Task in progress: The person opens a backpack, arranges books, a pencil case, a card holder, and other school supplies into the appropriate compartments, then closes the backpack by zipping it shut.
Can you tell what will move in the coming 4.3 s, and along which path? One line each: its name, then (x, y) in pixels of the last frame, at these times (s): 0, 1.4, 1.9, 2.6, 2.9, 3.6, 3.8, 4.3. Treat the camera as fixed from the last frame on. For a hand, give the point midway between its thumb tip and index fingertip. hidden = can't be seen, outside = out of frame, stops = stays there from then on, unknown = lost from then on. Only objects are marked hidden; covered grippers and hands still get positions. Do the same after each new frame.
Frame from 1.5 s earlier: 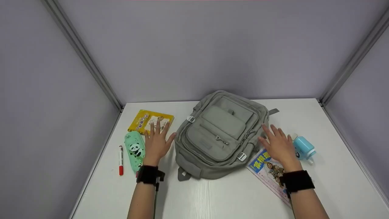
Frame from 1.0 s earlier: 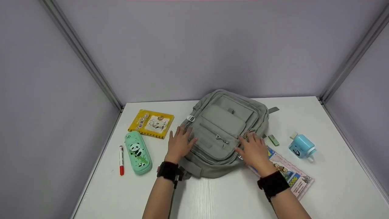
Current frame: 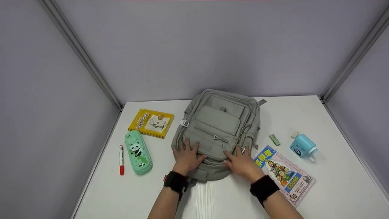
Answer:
gray backpack: (216, 134) (206, 134) stops
left hand: (201, 149) (202, 153) (211, 151) (209, 147) (206, 143) stops
right hand: (224, 157) (227, 147) (231, 143) (248, 138) (246, 134) (240, 133) stops

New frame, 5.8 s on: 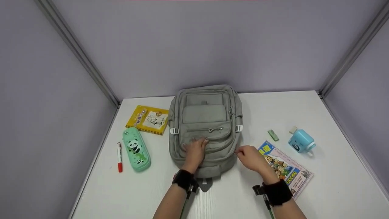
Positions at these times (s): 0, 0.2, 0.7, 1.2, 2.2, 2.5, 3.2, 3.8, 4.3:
left hand: (207, 140) (208, 140) (208, 140) (210, 144) (214, 168) (212, 166) (212, 167) (211, 167) (201, 168)
right hand: (237, 155) (235, 160) (220, 173) (218, 173) (214, 162) (216, 153) (214, 157) (218, 163) (225, 162)

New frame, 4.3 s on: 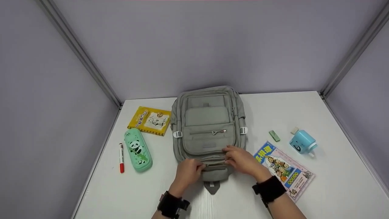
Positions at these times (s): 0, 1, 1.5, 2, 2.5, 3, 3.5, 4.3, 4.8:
left hand: (202, 168) (182, 165) (181, 162) (174, 156) (172, 148) (172, 142) (171, 139) (188, 134) (199, 148)
right hand: (226, 163) (212, 169) (208, 169) (209, 170) (209, 169) (210, 168) (210, 165) (210, 154) (209, 148)

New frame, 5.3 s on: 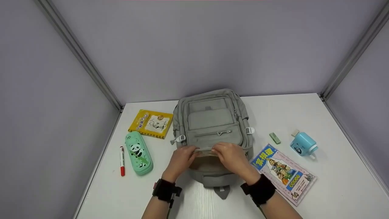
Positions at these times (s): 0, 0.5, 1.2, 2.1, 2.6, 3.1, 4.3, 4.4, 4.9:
pink illustrated book: (282, 173) (282, 173) (282, 172) (273, 162) (272, 162) (271, 161) (272, 149) (270, 151) (246, 145)
left hand: (199, 153) (190, 142) (179, 122) (180, 125) (179, 124) (179, 125) (180, 122) (184, 122) (187, 120)
right hand: (211, 151) (233, 143) (263, 170) (276, 164) (292, 175) (290, 176) (297, 149) (297, 149) (270, 150)

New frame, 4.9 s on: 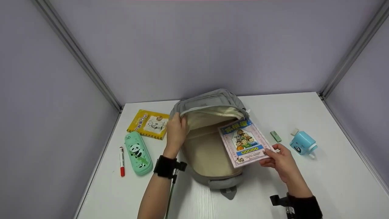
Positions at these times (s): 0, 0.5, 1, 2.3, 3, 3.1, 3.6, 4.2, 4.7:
pink illustrated book: (245, 142) (226, 139) (220, 137) (213, 128) (213, 135) stops
left hand: (183, 118) (182, 117) (183, 117) (184, 118) (185, 122) (185, 123) (191, 131) (191, 136) (183, 133)
right hand: (266, 150) (248, 149) (239, 147) (229, 140) (234, 126) (235, 122) (237, 133) (230, 137) (232, 128)

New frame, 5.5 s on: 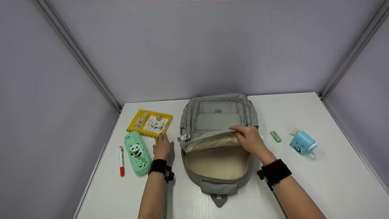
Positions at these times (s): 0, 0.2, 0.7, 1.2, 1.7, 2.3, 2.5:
yellow spiral notebook: (150, 123) (150, 123) (157, 123) (159, 129) (159, 128) (160, 128) (160, 124)
left hand: (167, 138) (166, 138) (166, 141) (158, 145) (155, 139) (156, 139) (153, 131)

